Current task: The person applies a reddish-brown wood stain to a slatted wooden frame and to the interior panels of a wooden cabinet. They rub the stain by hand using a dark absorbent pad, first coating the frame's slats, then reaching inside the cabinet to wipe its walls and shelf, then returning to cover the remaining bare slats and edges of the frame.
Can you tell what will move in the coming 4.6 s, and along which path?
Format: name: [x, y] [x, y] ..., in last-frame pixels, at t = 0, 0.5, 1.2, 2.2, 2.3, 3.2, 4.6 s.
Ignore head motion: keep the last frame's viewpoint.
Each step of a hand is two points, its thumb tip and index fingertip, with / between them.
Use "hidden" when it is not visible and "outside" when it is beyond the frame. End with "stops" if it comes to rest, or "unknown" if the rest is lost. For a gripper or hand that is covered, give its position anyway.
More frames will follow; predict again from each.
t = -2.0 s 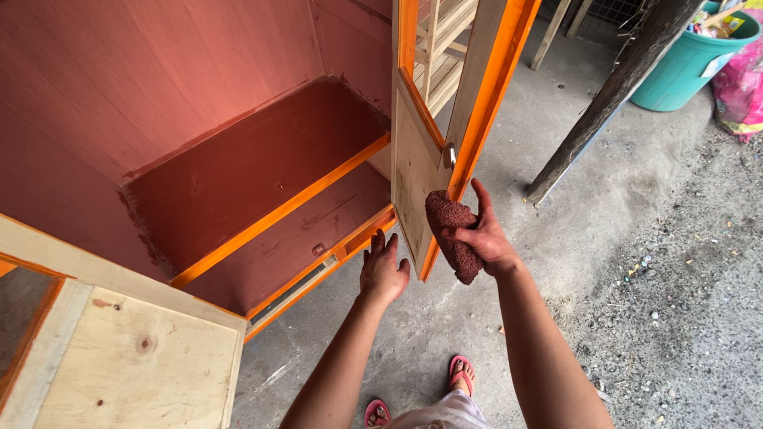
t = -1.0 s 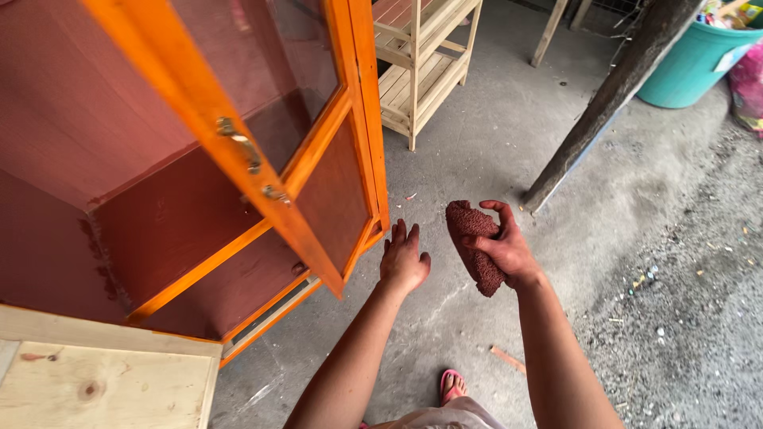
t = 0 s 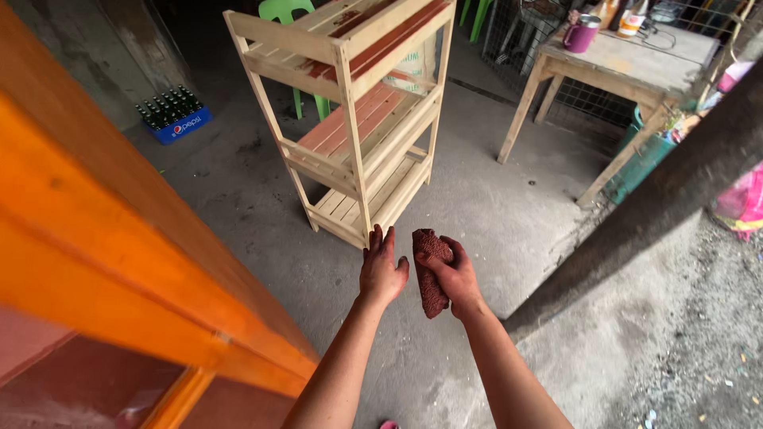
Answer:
reddish-brown staining pad: [430, 272] [373, 155] [240, 81] [217, 44] [219, 35] [321, 25] [261, 107]
left hand: [406, 260]/[390, 224] [355, 170]/[336, 147] [231, 109]/[205, 91] [195, 55]/[181, 41] [201, 44]/[191, 31] [326, 37]/[335, 25] outside
right hand: [422, 256]/[441, 237] [363, 142]/[366, 132] [228, 68]/[228, 64] [214, 31]/[228, 34] [215, 23]/[229, 25] [324, 10]/[338, 19] [271, 100]/[264, 105]

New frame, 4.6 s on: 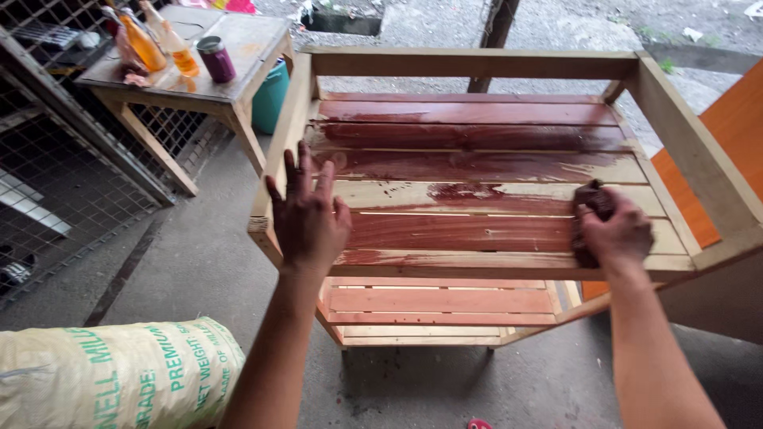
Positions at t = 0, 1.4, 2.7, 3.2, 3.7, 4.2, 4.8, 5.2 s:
reddish-brown staining pad: [589, 222] [301, 224] [329, 249] [342, 218] [450, 199] [420, 196] [453, 186] [433, 176]
left hand: [334, 197]/[325, 155] [267, 169]/[252, 147] [254, 166]/[238, 148] [267, 170]/[253, 153] [268, 168]/[255, 136] [282, 150]/[272, 128] [311, 173]/[303, 132] [324, 211]/[297, 187]
right hand: [577, 209]/[602, 189] [298, 236]/[292, 216] [327, 261]/[312, 251] [338, 223]/[335, 205] [457, 206]/[453, 178] [409, 200]/[421, 177] [450, 192]/[459, 167] [439, 187]/[440, 154]

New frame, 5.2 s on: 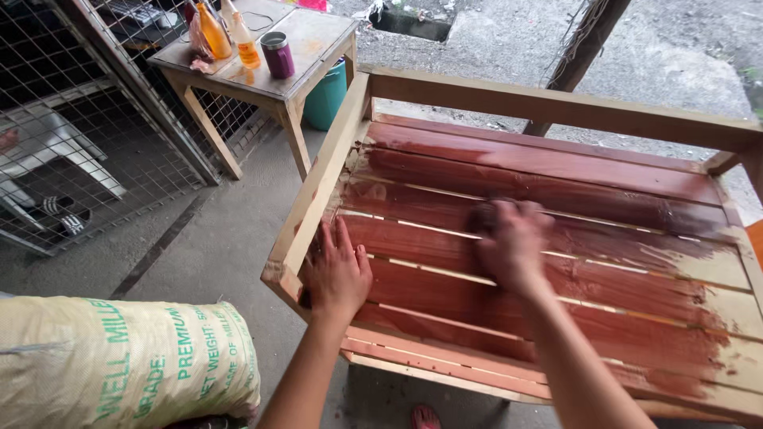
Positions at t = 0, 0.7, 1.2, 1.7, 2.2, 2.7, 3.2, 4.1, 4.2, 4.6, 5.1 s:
reddish-brown staining pad: [485, 226] [516, 211] [479, 175] [439, 157] [357, 161] [369, 141] [409, 141] [483, 153] [423, 140] [375, 129] [585, 173]
left hand: [359, 247]/[335, 216] [363, 220]/[339, 191] [358, 190]/[336, 169] [355, 191]/[334, 168] [351, 186]/[334, 162] [348, 193]/[325, 169] [355, 186]/[335, 164] [360, 190]/[340, 167] [360, 192]/[341, 170] [357, 197]/[340, 172] [349, 199]/[336, 176]
right hand: [490, 240]/[497, 204] [519, 227]/[527, 194] [475, 193]/[486, 157] [441, 174]/[447, 145] [357, 164]/[360, 135] [365, 141]/[373, 119] [409, 147]/[417, 126] [479, 152]/[488, 157] [416, 140]/[422, 151] [379, 127]/[387, 117] [577, 182]/[593, 187]

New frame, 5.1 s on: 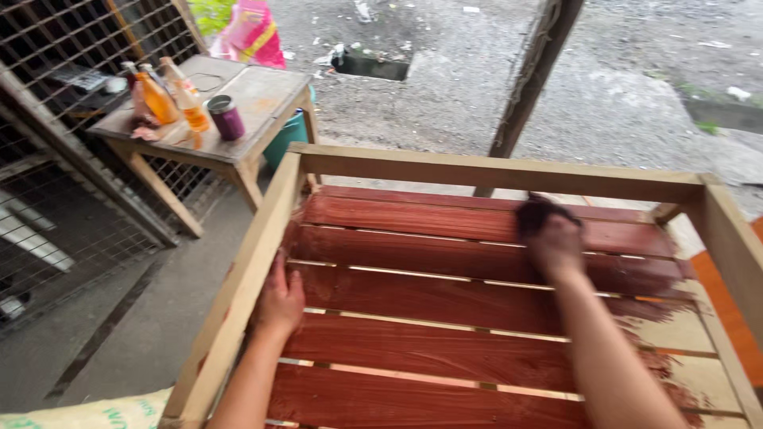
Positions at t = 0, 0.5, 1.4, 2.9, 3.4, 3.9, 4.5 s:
reddish-brown staining pad: [536, 217] [445, 235] [612, 280] [371, 334] [468, 387] outside outside
left hand: [296, 271]/[281, 246] [300, 270]/[281, 249] [305, 256]/[288, 235] [297, 315]/[299, 292] [374, 366]/[359, 318] [386, 360]/[375, 316] [365, 360]/[363, 324]
right hand: [530, 227]/[546, 230] [447, 254]/[451, 245] [593, 300]/[620, 269] [380, 381]/[375, 321] [450, 426]/[469, 365] outside outside/[512, 423]

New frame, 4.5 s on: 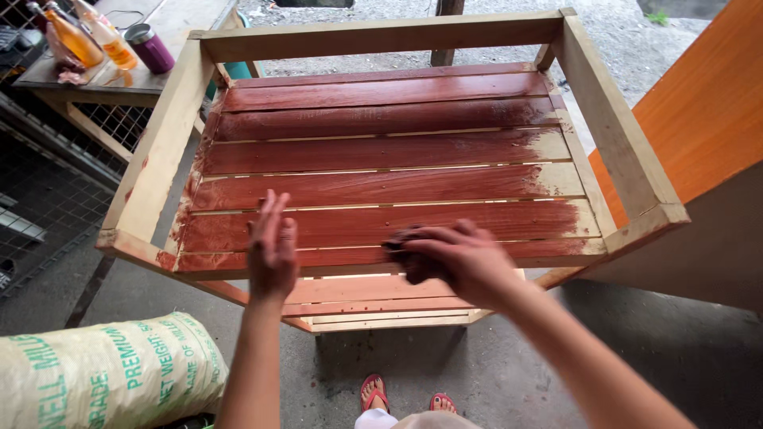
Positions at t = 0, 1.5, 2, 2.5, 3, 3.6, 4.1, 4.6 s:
reddish-brown staining pad: [416, 254] [247, 247] [224, 245] [286, 182] [259, 195] [394, 173] [545, 184] [308, 171]
left hand: [282, 217]/[283, 195] [151, 262]/[146, 247] [179, 202]/[169, 204] [193, 174]/[180, 184] [167, 162]/[162, 172] [135, 196]/[94, 194] [362, 201]/[348, 166] [309, 181]/[298, 161]
right hand: [425, 270]/[407, 244] [265, 261]/[240, 245] [229, 258]/[211, 238] [293, 196]/[284, 171] [266, 208]/[260, 182] [409, 199]/[402, 155] [544, 199]/[563, 172] [305, 189]/[315, 144]

